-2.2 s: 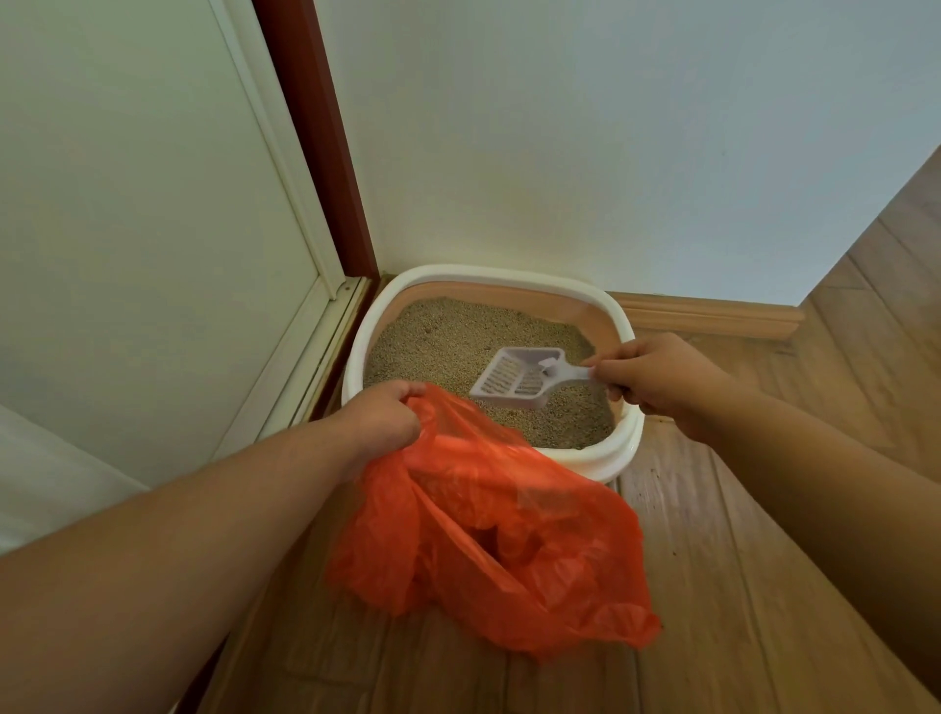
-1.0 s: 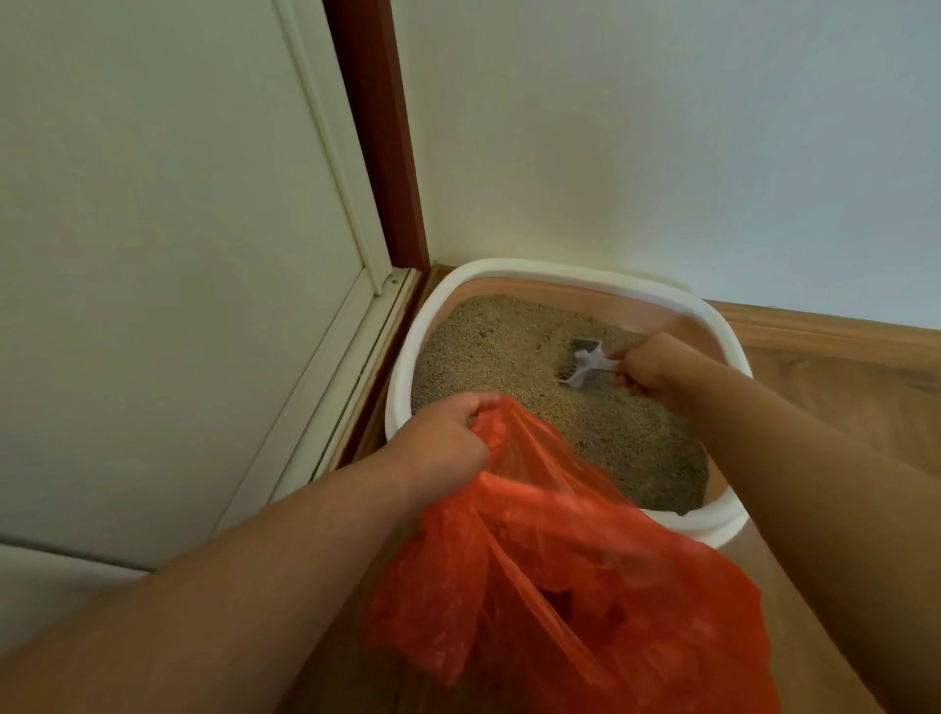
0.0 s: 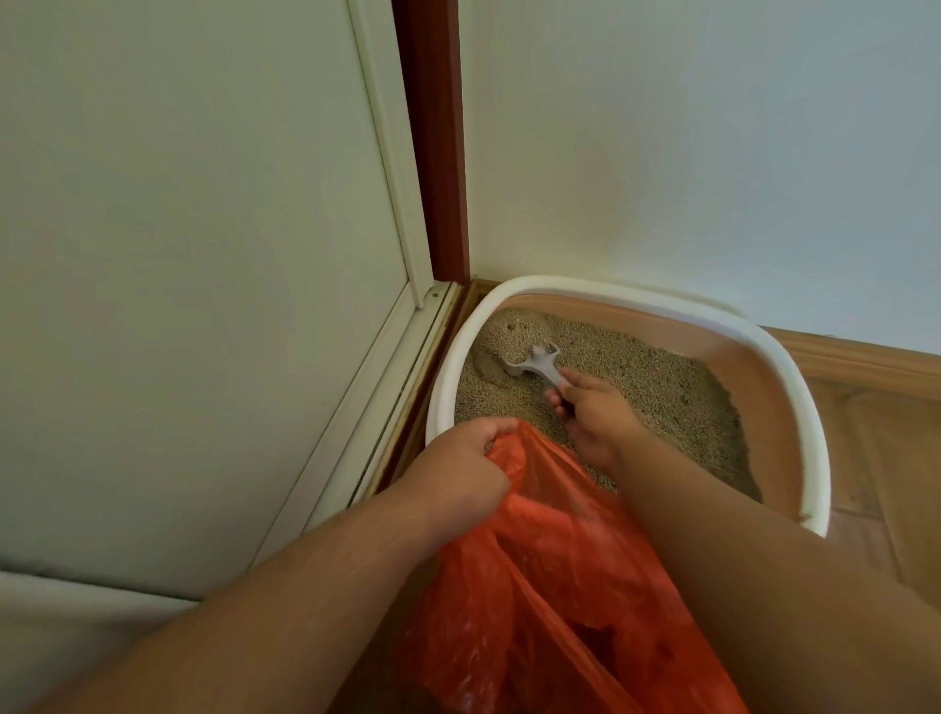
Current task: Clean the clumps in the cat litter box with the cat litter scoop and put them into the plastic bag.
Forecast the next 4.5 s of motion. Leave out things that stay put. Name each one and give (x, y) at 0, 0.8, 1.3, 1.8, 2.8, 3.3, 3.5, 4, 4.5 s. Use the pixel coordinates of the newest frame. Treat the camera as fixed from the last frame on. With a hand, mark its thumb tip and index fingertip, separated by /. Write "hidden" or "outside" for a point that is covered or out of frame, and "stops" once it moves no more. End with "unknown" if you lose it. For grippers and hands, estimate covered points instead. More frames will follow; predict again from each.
grey slotted litter scoop: (540, 365) (696, 389) (718, 426) (719, 451) (709, 415) (698, 402) (684, 387) (688, 383) (713, 426)
red plastic bag: (559, 596) (640, 664) (647, 670) (638, 662) (638, 656) (638, 648) (630, 631) (627, 647) (641, 682)
left hand: (495, 483)/(526, 412) (558, 518)/(589, 442) (567, 527)/(604, 451) (561, 515)/(593, 440) (554, 518)/(590, 442) (549, 518)/(586, 438) (545, 516)/(578, 440) (546, 513)/(565, 452) (562, 529)/(583, 457)
right hand: (562, 394)/(558, 378) (757, 443)/(731, 425) (790, 484)/(764, 466) (726, 500)/(715, 483) (724, 454)/(710, 443) (716, 425)/(707, 416) (685, 425)/(684, 408) (719, 441)/(704, 419) (780, 490)/(752, 463)

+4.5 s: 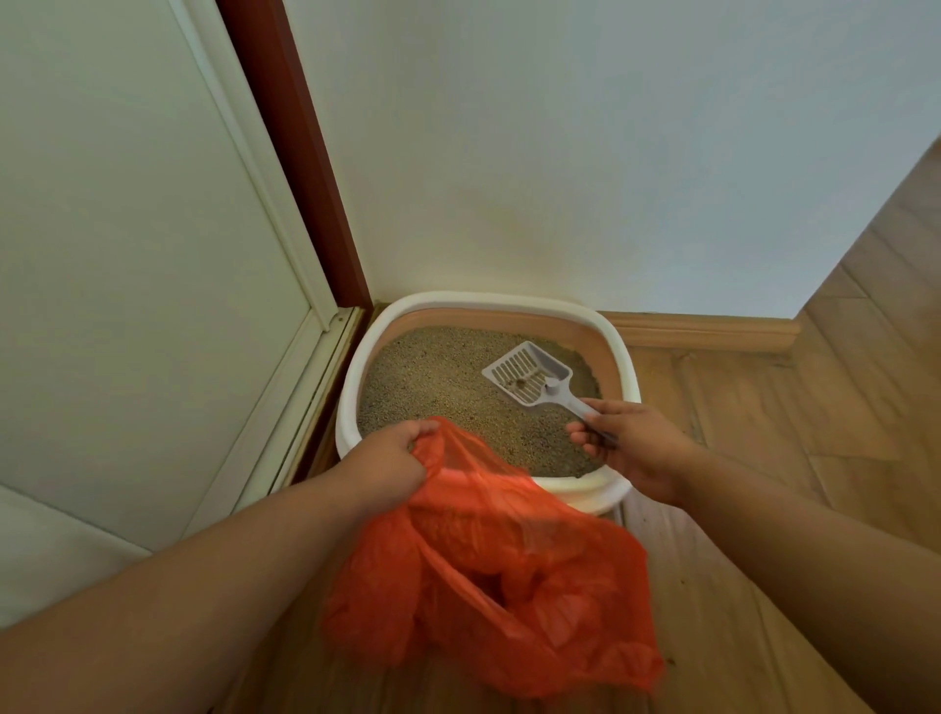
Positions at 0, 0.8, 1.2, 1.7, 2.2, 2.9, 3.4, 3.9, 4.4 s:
grey slotted litter scoop: (541, 381) (571, 380) (574, 380) (573, 371) (551, 363) (509, 504) (488, 527) (525, 411) (581, 460)
left hand: (422, 466)/(441, 416) (425, 472)/(454, 408) (431, 470)/(462, 405) (430, 473)/(456, 410) (423, 480)/(450, 408) (409, 480)/(449, 406) (415, 472)/(448, 406) (401, 467)/(430, 419) (419, 469)/(451, 412)
right hand: (588, 419)/(571, 404) (617, 415)/(597, 403) (616, 416)/(597, 403) (618, 410)/(597, 396) (613, 401)/(590, 386) (576, 466)/(553, 460) (538, 477)/(523, 473) (608, 407)/(586, 407) (617, 441)/(607, 455)

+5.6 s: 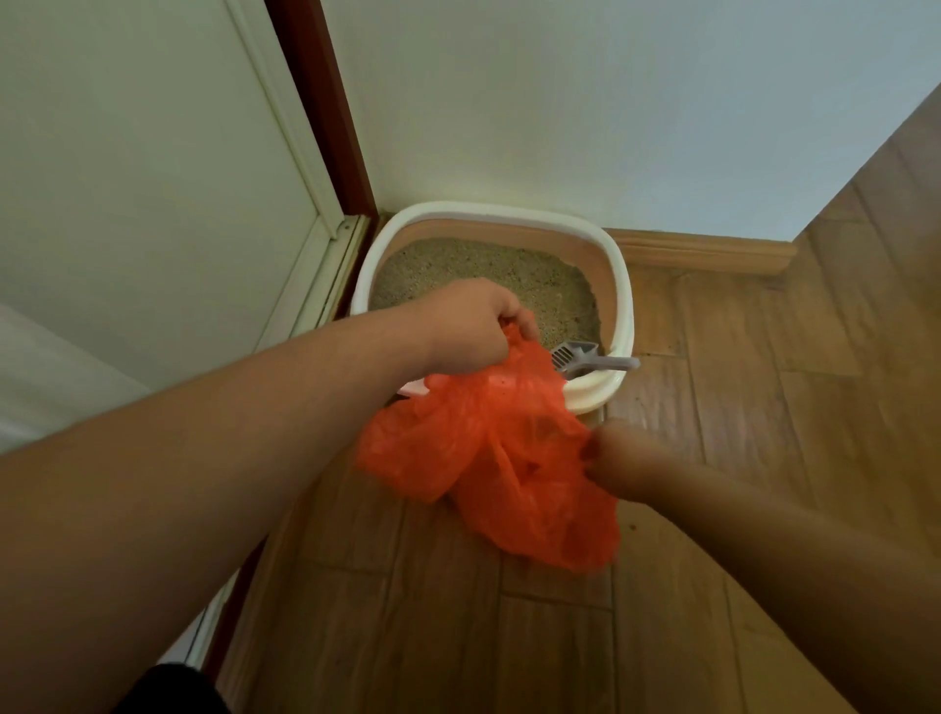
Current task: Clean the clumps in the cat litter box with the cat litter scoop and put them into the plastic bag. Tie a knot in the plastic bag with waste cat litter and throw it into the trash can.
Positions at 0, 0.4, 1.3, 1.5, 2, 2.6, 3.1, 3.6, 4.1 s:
red plastic bag: (503, 449) (551, 432) (566, 380) (555, 366) (552, 353) (571, 370) (570, 375) (564, 386) (568, 354)
left hand: (491, 344)/(542, 333) (524, 327)/(581, 276) (470, 310)/(565, 254) (521, 240)/(544, 212) (537, 228)/(599, 181) (650, 232)/(634, 247) (650, 235)/(614, 162) (693, 299)/(685, 215) (618, 221)/(670, 177)
right hand: (593, 463)/(588, 464) (614, 406)/(599, 318) (708, 214)/(691, 215) (695, 214)/(704, 180) (662, 205)/(682, 141) (651, 181)/(637, 157) (634, 202)/(608, 192) (712, 155)/(687, 152) (675, 182)/(669, 193)

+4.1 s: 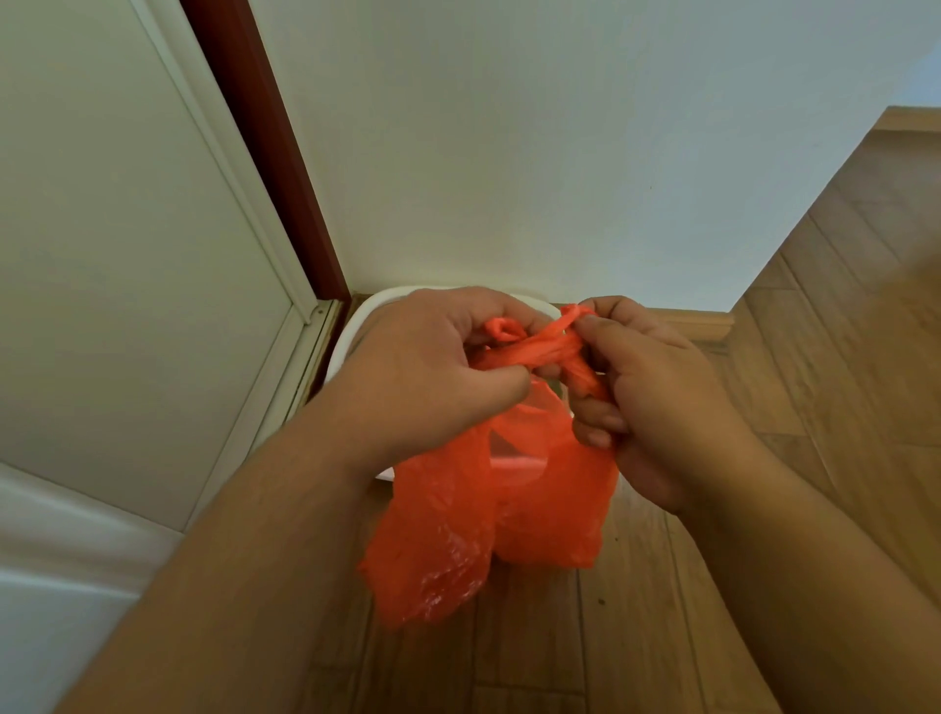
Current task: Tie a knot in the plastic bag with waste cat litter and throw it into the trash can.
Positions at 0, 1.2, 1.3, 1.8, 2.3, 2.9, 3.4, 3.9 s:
red plastic bag: (493, 478) (498, 471) (499, 465) (494, 456) (501, 462) (499, 474) (503, 477) (507, 463)
left hand: (523, 372)/(561, 337) (516, 319)/(521, 320) (501, 314)/(526, 322) (443, 312)/(469, 321) (351, 330)/(376, 334) (499, 347)/(458, 298) (474, 396)/(466, 423) (480, 357)/(478, 390)
right hand: (577, 324)/(571, 335) (524, 378)/(532, 323) (532, 360)/(532, 336) (585, 314)/(564, 329) (661, 336)/(646, 338) (565, 361)/(568, 325) (582, 331)/(578, 306) (587, 318)/(570, 317)

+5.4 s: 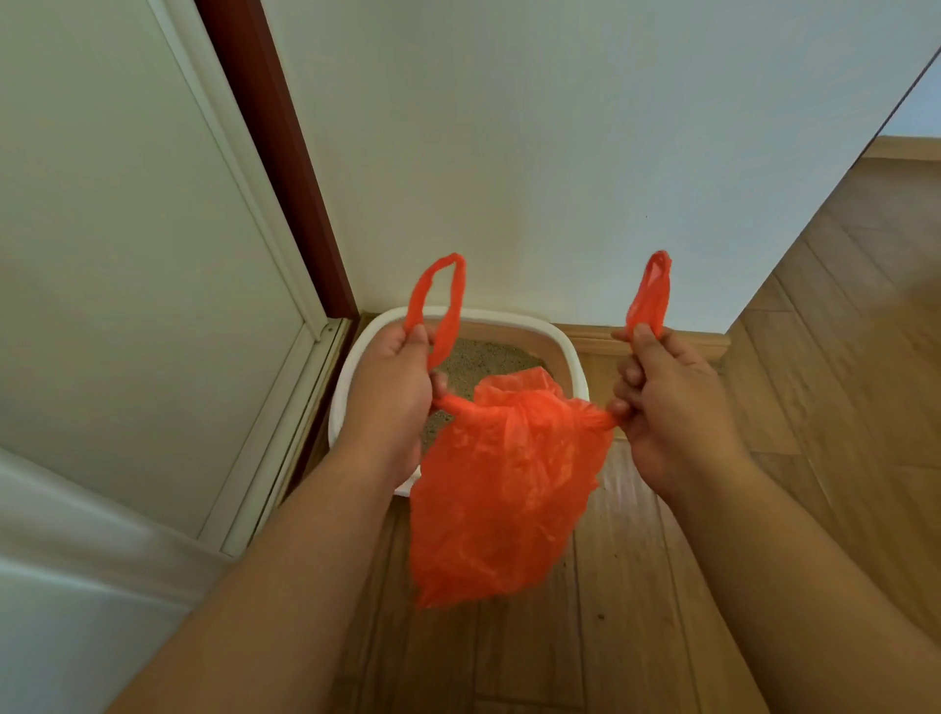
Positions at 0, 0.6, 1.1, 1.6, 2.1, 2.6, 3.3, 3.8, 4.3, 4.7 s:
red plastic bag: (503, 478) (512, 529) (502, 510) (494, 503) (491, 504) (519, 497) (477, 463) (495, 461) (547, 464) (519, 465)
left hand: (419, 325)/(450, 324) (531, 359)/(536, 329) (528, 350)/(544, 322) (542, 360)/(547, 349) (518, 344)/(516, 335) (477, 329)/(506, 343) (411, 318)/(440, 328) (502, 320)/(521, 319) (582, 482)/(543, 339) (546, 411)/(557, 378)
right hand: (636, 327)/(608, 333) (530, 409)/(499, 338) (560, 335)/(521, 339) (554, 357)/(574, 350) (518, 406)/(517, 365) (550, 338)/(527, 354) (617, 307)/(596, 353) (501, 386)/(521, 323) (529, 357)/(529, 335) (520, 364)/(527, 326)

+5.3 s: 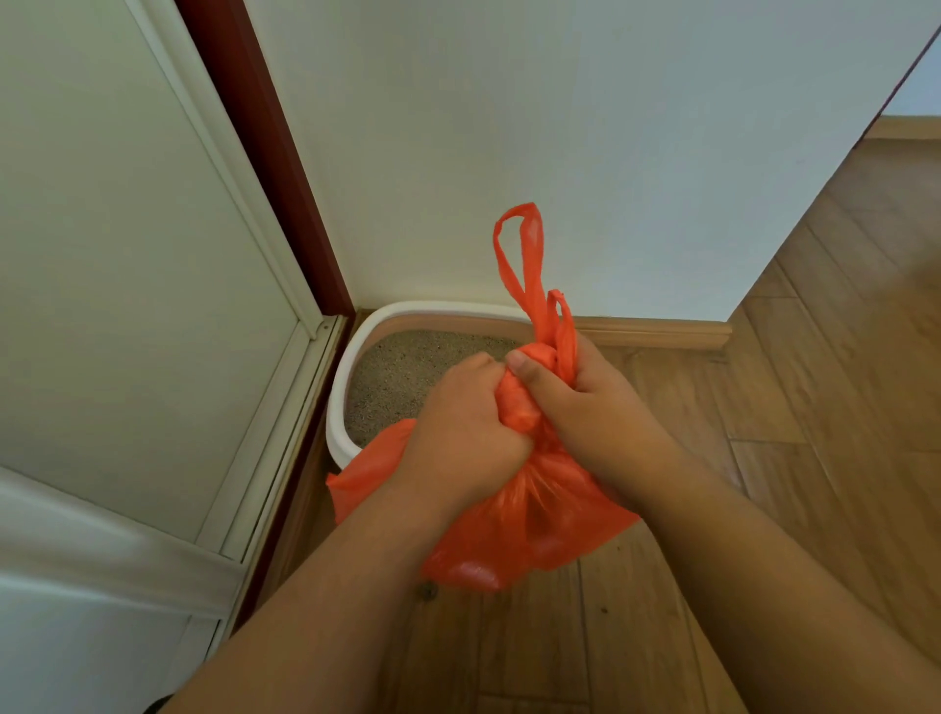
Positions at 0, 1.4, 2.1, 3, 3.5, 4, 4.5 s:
red plastic bag: (518, 471) (543, 477) (542, 499) (537, 420) (526, 431) (512, 439) (520, 346)
left hand: (520, 410)/(524, 402) (613, 468)/(534, 353) (562, 418)/(539, 384) (579, 473)/(538, 329) (538, 437)/(535, 335) (521, 412)/(537, 338) (510, 327)/(532, 257)
right hand: (510, 348)/(510, 339) (537, 356)/(528, 342) (528, 354)/(538, 352) (547, 347)/(550, 292) (548, 352)/(602, 268) (526, 362)/(535, 324) (520, 294)/(540, 250)

